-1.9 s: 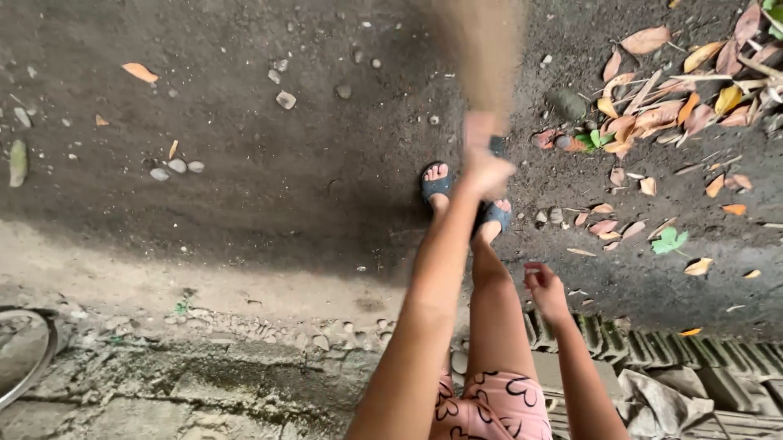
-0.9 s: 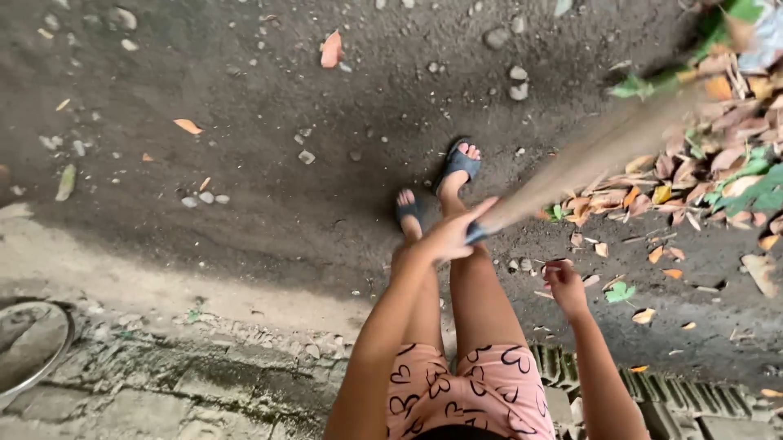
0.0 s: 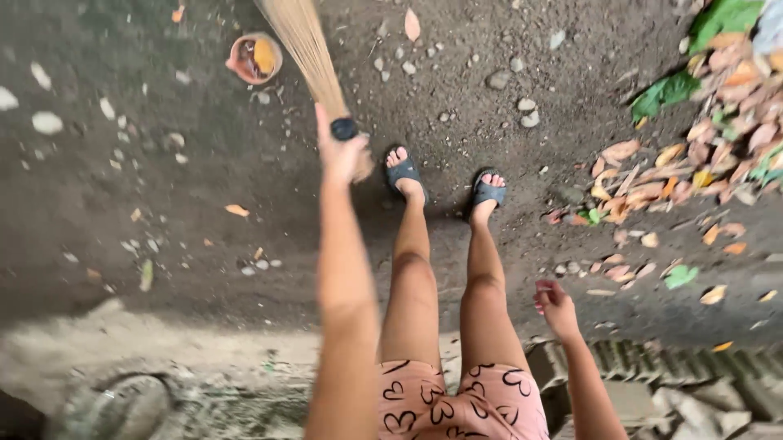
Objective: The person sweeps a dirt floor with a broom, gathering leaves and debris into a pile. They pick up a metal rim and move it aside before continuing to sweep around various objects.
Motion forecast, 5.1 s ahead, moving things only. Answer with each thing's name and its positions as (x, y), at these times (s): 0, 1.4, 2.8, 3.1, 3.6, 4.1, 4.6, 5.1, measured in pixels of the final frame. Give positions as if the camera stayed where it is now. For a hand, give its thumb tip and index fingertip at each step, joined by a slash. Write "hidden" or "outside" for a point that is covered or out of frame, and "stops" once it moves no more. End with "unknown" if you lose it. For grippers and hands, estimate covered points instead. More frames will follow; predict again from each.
stick broom with black binding: (318, 67) (478, 97) (714, 223) outside (616, 254) (682, 230) (698, 217) (637, 258)
left hand: (374, 145)/(346, 119) (474, 209)/(454, 178) (638, 235)/(652, 211) (663, 233)/(675, 218) (598, 231)/(587, 235) (752, 273)/(738, 260) outside/(782, 164) outside
right hand: (541, 290)/(537, 284) (474, 177)/(465, 177) (701, 261)/(691, 263) outside (650, 251)/(653, 249) (684, 258)/(660, 235) (671, 258)/(655, 249) (635, 285)/(615, 274)

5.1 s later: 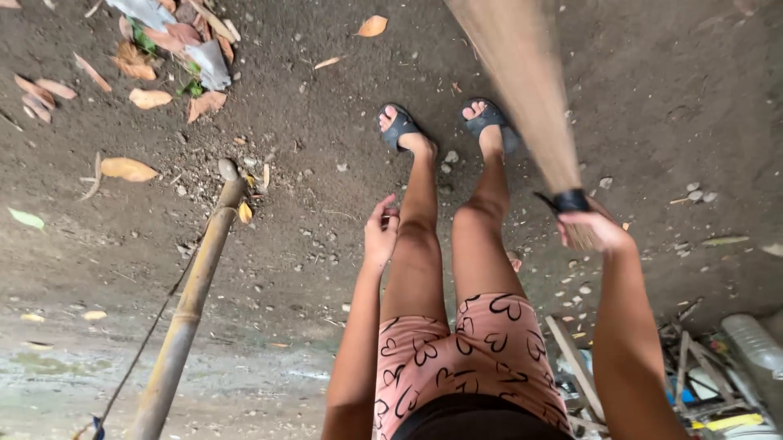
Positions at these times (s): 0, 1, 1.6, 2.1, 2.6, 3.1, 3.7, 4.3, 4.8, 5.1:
stick broom with black binding: (532, 104) outside outside outside outside outside outside outside outside outside
left hand: (394, 215)/(392, 195) (395, 192)/(395, 169) (495, 39)/(495, 12) (458, 16)/outside (392, 11)/outside (325, 1)/outside outside outside (297, 8)/outside (280, 7)/outside
right hand: (555, 207)/(553, 201) (458, 67)/(454, 72) (645, 11)/(640, 10) (715, 15)/outside outside outside outside outside/(678, 6) outside outside

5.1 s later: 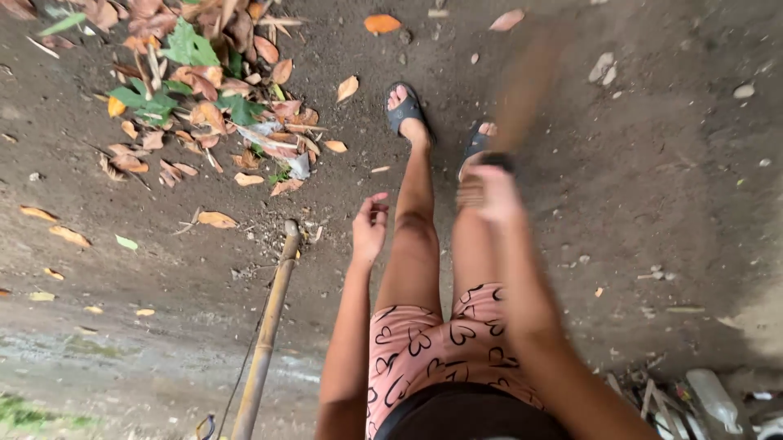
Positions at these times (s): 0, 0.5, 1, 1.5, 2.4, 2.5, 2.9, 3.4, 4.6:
stick broom with black binding: (516, 110) (238, 190) (163, 214) (476, 51) (553, 46) (571, 25) hidden outside (213, 237)
left hand: (381, 213)/(385, 197) (275, 204)/(289, 205) (296, 243)/(291, 226) (440, 164)/(417, 129) (466, 218)/(451, 147) (460, 193)/(453, 129) (418, 231)/(412, 145) (202, 318)/(285, 248) (292, 230)/(310, 192)
right hand: (472, 174)/(472, 179) (385, 276)/(369, 232) (374, 338)/(386, 294) (485, 202)/(549, 96) (502, 230)/(595, 120) (509, 230)/(606, 130) (513, 318)/(586, 236) (331, 415)/(320, 383) outside

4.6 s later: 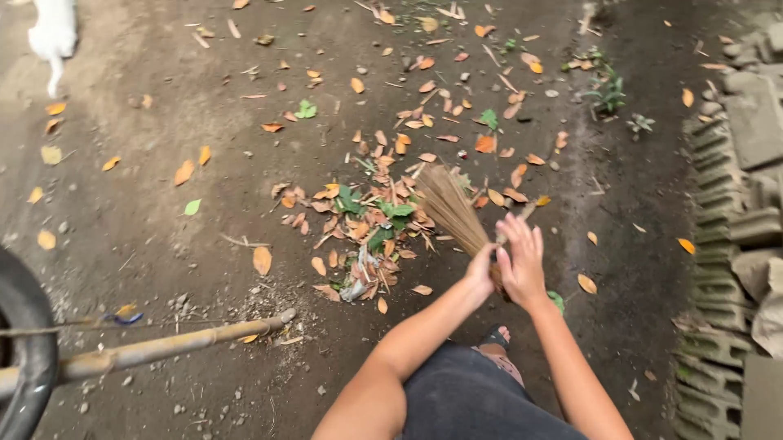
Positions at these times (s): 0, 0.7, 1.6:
stick broom with black binding: (462, 220) (473, 232) (516, 263)
left hand: (497, 238)/(508, 238) (486, 235)/(495, 243) (525, 292)/(527, 308)
right hand: (502, 246)/(503, 219) (604, 268)/(630, 240) (533, 306)/(535, 302)

